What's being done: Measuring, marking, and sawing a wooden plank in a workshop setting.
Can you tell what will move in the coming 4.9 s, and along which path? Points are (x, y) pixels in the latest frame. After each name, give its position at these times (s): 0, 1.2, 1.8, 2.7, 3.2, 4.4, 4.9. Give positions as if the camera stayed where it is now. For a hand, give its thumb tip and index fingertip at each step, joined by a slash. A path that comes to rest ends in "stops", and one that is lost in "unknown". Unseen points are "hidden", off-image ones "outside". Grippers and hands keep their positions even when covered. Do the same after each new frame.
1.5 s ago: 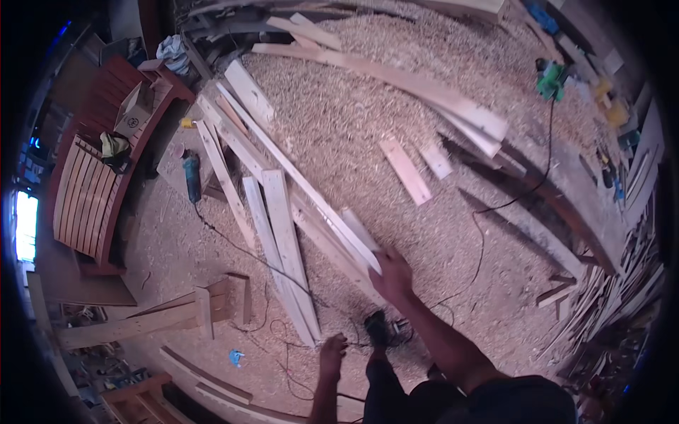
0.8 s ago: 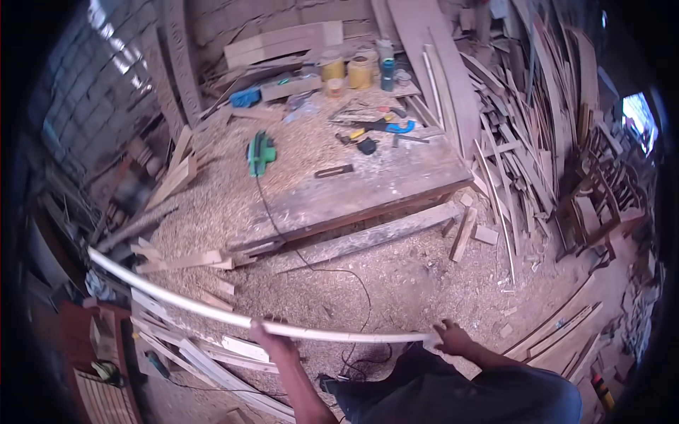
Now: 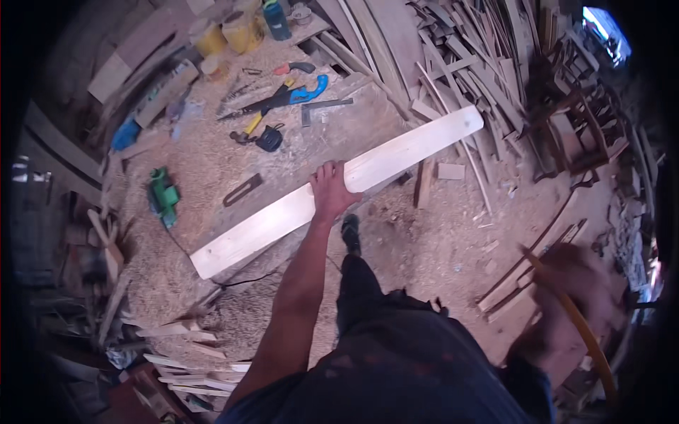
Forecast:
wide pale wooden plank: (337, 182) (317, 188) (317, 188) (317, 188) (317, 196) (291, 195) (291, 195)
black tape measure with green tape: (269, 139) (273, 136) (337, 170) (341, 165) (349, 167) (411, 120) (411, 117)
yellow pencil: (575, 318) (433, 109) (326, 161) (329, 148) (341, 156) (411, 102) (414, 100)
left hand: (353, 194)/(335, 161) (277, 128)/(258, 123) (301, 179)/(300, 177) (197, 261)/(200, 261) (264, 217)/(242, 191) (260, 214)/(235, 192) (402, 125)/(401, 131)
right hand: (523, 295)/(532, 272) (406, 125)/(401, 139) (330, 187)/(309, 168) (331, 167)/(318, 160) (344, 171)/(327, 162) (409, 117)/(399, 110) (413, 109)/(405, 105)

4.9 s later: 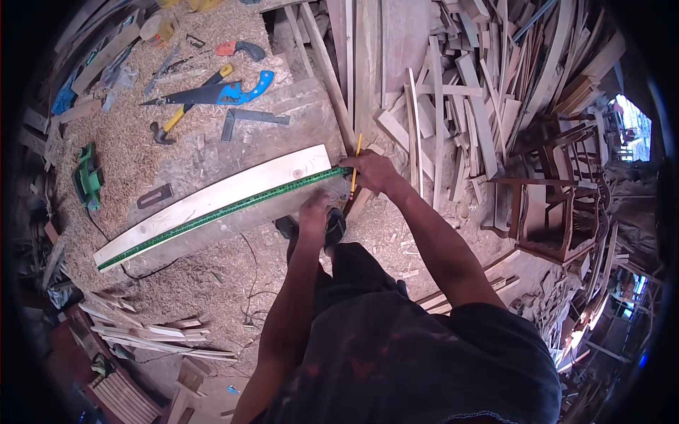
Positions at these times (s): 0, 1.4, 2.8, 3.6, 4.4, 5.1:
black tape measure with green tape: (351, 170) (361, 170) (375, 164) (358, 169) (351, 171) (358, 169)
yellow pencil: (356, 164) (368, 167) (381, 157) (362, 162) (355, 160) (340, 162)
left hand: (326, 194)/(325, 193) (249, 204)/(211, 181) stops
right hand: (349, 178)/(342, 167) (363, 179)/(355, 165) (379, 167)/(372, 161) (355, 169)/(355, 165) (347, 171)/(348, 166) (342, 170)/(347, 159)

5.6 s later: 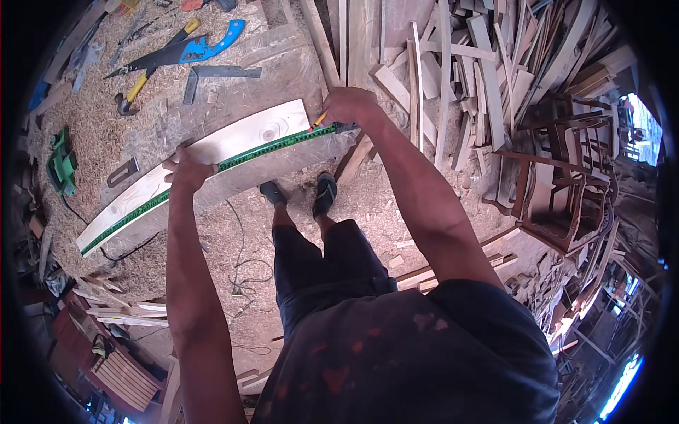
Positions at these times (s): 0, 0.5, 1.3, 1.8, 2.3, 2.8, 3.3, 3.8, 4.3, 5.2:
black tape measure with green tape: (345, 127) (345, 127) (345, 127) (345, 127) (345, 127) (345, 127) (345, 127) (354, 189) (264, 248) (162, 190)
yellow pencil: (319, 120) (317, 119) (317, 119) (318, 118) (316, 118) (316, 118) (321, 120) (366, 181) (261, 236) (154, 200)
left hand: (215, 170)/(176, 145) (213, 169)/(177, 145) (215, 169)/(174, 149) (214, 171)/(177, 148) (210, 171)/(179, 142) (212, 170)/(183, 140) (212, 174)/(177, 148) (180, 248)/(156, 231) (148, 287)/(133, 273) (220, 289)/(202, 282)
right hand: (323, 129)/(332, 112) (323, 128)/(329, 112) (323, 129)/(329, 112) (323, 128)/(329, 111) (322, 127)/(328, 110) (324, 126)/(329, 110) (320, 129)/(325, 118) (361, 193)/(351, 185) (257, 254)/(257, 240) (163, 216)/(152, 204)

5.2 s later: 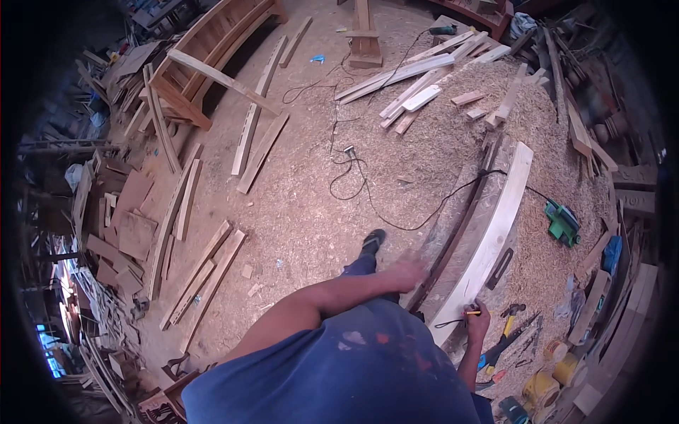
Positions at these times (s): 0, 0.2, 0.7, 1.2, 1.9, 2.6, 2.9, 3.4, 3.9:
yellow pencil: (473, 313) (481, 308) (424, 249) (311, 156) (182, 96) (130, 77) (128, 81) (110, 93) (113, 100)
narrow wooden rail with tenon ends: (162, 127) (162, 127) (162, 127) (162, 127) (162, 127) (124, 106) (122, 99) (126, 90) (157, 106)
left hand: (414, 287)/(426, 275) (357, 261)/(353, 253) (281, 262)/(277, 260) (205, 193)/(207, 198) (164, 173)/(167, 177) (123, 171)/(125, 173) (123, 145)/(124, 147) (135, 136)/(133, 129) (158, 128)/(162, 121)
right hand: (465, 309)/(474, 301) (470, 305)/(483, 296) (413, 248)/(420, 238) (302, 162)/(310, 162) (197, 103)/(202, 101) (132, 78)/(127, 72) (128, 82)/(129, 75) (107, 95)/(109, 91) (115, 90)/(122, 83)

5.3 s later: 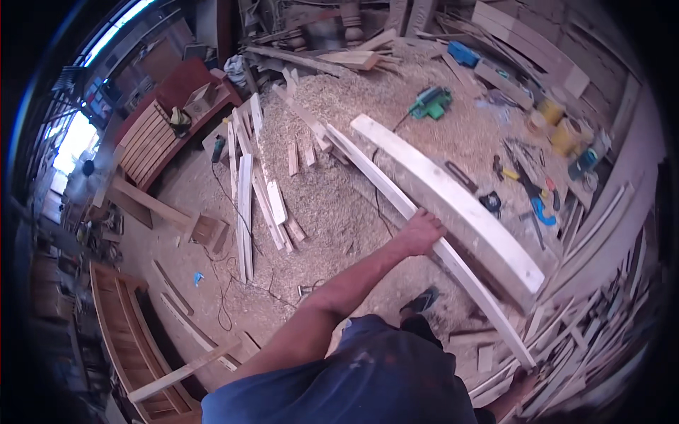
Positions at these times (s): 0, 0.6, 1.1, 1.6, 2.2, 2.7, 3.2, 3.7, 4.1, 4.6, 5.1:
narrow wooden rail with tenon ends: (433, 235) (460, 194) (453, 189) (476, 201) (485, 198) (484, 195) (484, 196) (494, 199) (498, 201) (502, 204) (506, 207)
left hand: (430, 245)/(438, 233) (456, 188)/(461, 180) (445, 171)/(451, 164) (449, 167)/(457, 164) (451, 165)/(458, 156) (451, 165)/(454, 157) (458, 167)/(464, 159) (461, 167)/(464, 159) (462, 168)/(465, 161) stops
right hand: (544, 362)/(537, 358) (564, 291)/(559, 293) (553, 267)/(552, 269) (554, 262)/(553, 264) (555, 254)/(555, 257) (553, 255)/(554, 257) (557, 260)/(555, 261) stops

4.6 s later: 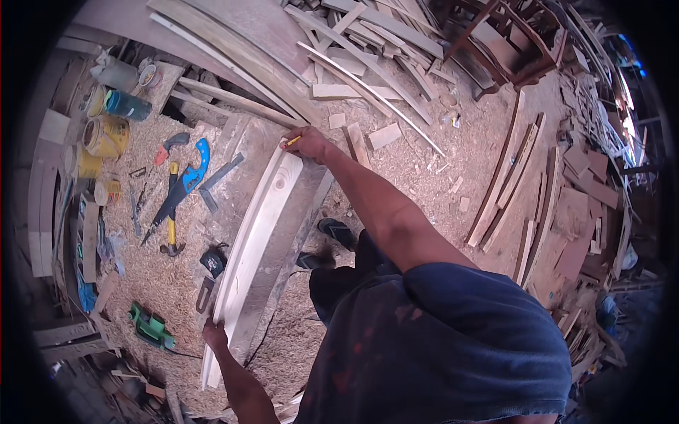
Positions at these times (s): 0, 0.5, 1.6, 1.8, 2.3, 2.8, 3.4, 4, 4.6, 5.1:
yellow pencil: (293, 141) (291, 139) (305, 145) (304, 146) (305, 148) (306, 148) (305, 148) (293, 188) (309, 202) (315, 221)
narrow wooden rail with tenon ends: (234, 261) (237, 252) (248, 242) (253, 243) (258, 248) (260, 246) (258, 244) (237, 292) (236, 332) (237, 331)
left hand: (222, 322)/(213, 319) (227, 321)/(216, 317) (274, 193)/(264, 192) (276, 193)/(265, 193) (280, 195)/(267, 194) (280, 193)/(268, 194) (280, 193)/(267, 193) (265, 217)/(257, 206) (238, 360)/(216, 363) (234, 368)/(226, 369)
right hand: (281, 148)/(280, 141) (282, 145)/(282, 137) (291, 151)/(287, 147) (293, 152)/(288, 148) (296, 156)/(290, 149) (297, 156)/(291, 147) (298, 156)/(291, 147) (296, 195)/(281, 187) (310, 201)/(284, 201) (305, 220)/(292, 208)

